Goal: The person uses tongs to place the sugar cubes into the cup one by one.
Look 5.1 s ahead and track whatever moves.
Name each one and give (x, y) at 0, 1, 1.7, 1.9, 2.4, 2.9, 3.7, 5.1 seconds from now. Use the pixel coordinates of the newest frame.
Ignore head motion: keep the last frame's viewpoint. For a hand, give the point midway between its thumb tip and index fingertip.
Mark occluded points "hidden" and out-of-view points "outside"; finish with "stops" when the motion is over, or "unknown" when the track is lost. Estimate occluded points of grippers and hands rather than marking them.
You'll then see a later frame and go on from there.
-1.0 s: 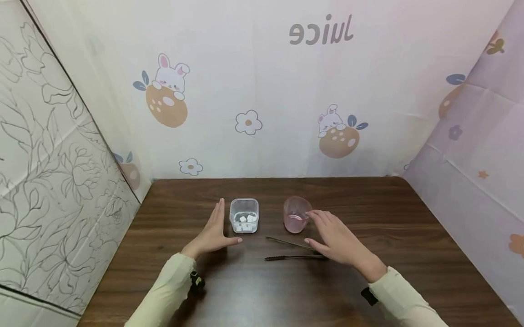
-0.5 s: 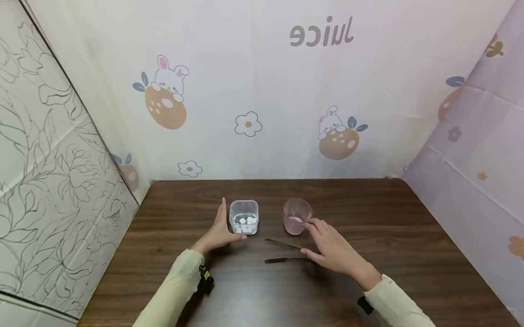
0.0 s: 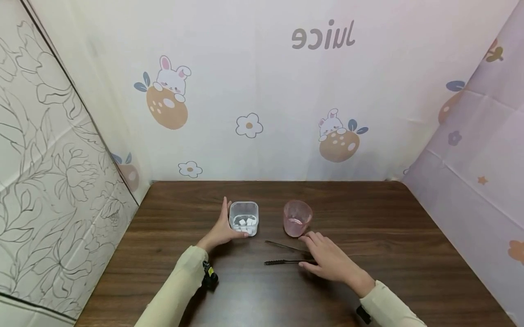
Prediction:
metal tongs: (296, 255) (295, 256) (293, 255) (293, 252) (294, 244) (289, 228) (273, 210) (251, 217)
right hand: (307, 252) (308, 258) (309, 257) (310, 255) (312, 248) (310, 232) (288, 210) (272, 215)

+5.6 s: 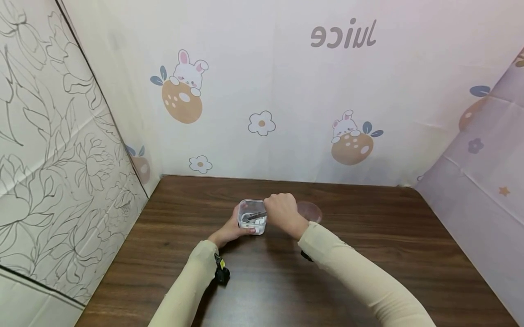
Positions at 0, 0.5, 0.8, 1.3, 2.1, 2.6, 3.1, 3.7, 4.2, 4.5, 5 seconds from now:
metal tongs: (260, 214) (258, 215) (260, 215) (262, 212) (271, 209) (281, 208) (291, 206) (310, 206) (329, 210) (330, 213) (323, 215)
white sugar cube: hidden hidden hidden (247, 215) (251, 209) (256, 208) (266, 203) (284, 202) (302, 206) (306, 211) (302, 215)
right hand: (280, 214) (278, 217) (280, 216) (283, 213) (289, 212) (297, 211) (307, 209) (331, 211) (351, 216) (352, 221) (346, 223)

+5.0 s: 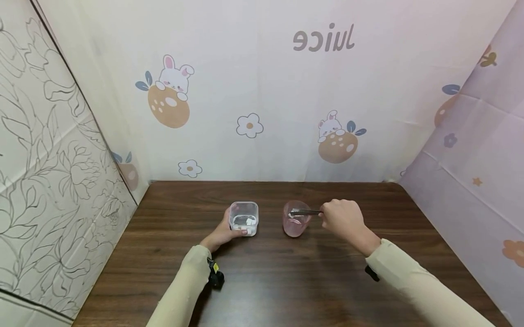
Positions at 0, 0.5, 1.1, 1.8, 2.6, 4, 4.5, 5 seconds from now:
metal tongs: (312, 213) (308, 215) (306, 216) (308, 213) (311, 202) (269, 209) (257, 215) (253, 219)
right hand: (334, 219) (330, 220) (328, 223) (333, 220) (333, 208) (287, 214) (278, 216) (275, 217)

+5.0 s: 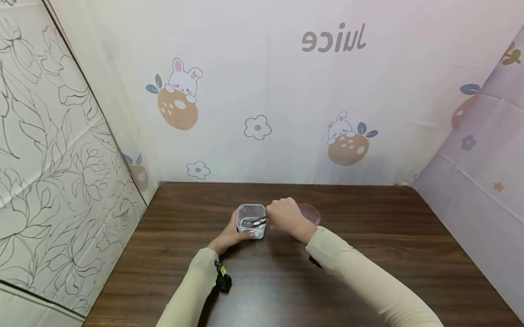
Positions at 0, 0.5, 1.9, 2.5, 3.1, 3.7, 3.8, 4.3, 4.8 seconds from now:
metal tongs: (260, 222) (259, 221) (256, 221) (260, 217) (270, 212) (286, 206) (291, 207) (312, 207) (324, 212)
white sugar cube: hidden hidden (244, 225) (244, 222) (250, 214) (263, 207) (267, 207) (288, 205) (302, 210)
right hand: (283, 220) (279, 220) (277, 221) (283, 218) (288, 214) (304, 208) (309, 208) (332, 209) (345, 215)

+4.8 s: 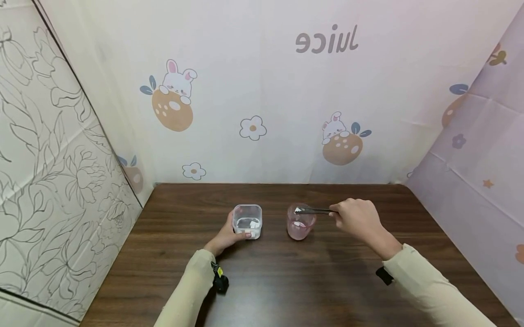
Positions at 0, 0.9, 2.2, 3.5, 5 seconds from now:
metal tongs: (319, 211) (312, 218) (309, 219) (290, 203) (257, 216)
white sugar cube: (297, 210) (294, 220) hidden hidden hidden
right hand: (339, 213) (333, 220) (330, 220) (309, 205) (275, 211)

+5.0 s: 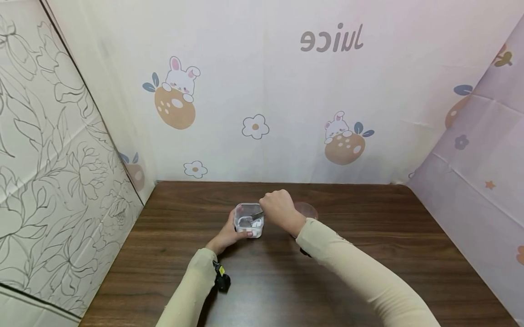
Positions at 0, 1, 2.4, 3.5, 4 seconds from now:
metal tongs: (260, 215) (257, 219) (264, 210) (288, 202) (307, 204)
white sugar cube: (255, 223) (253, 223) (248, 214) (264, 200) (282, 201)
right hand: (277, 210) (273, 214) (286, 216) (305, 203) (327, 209)

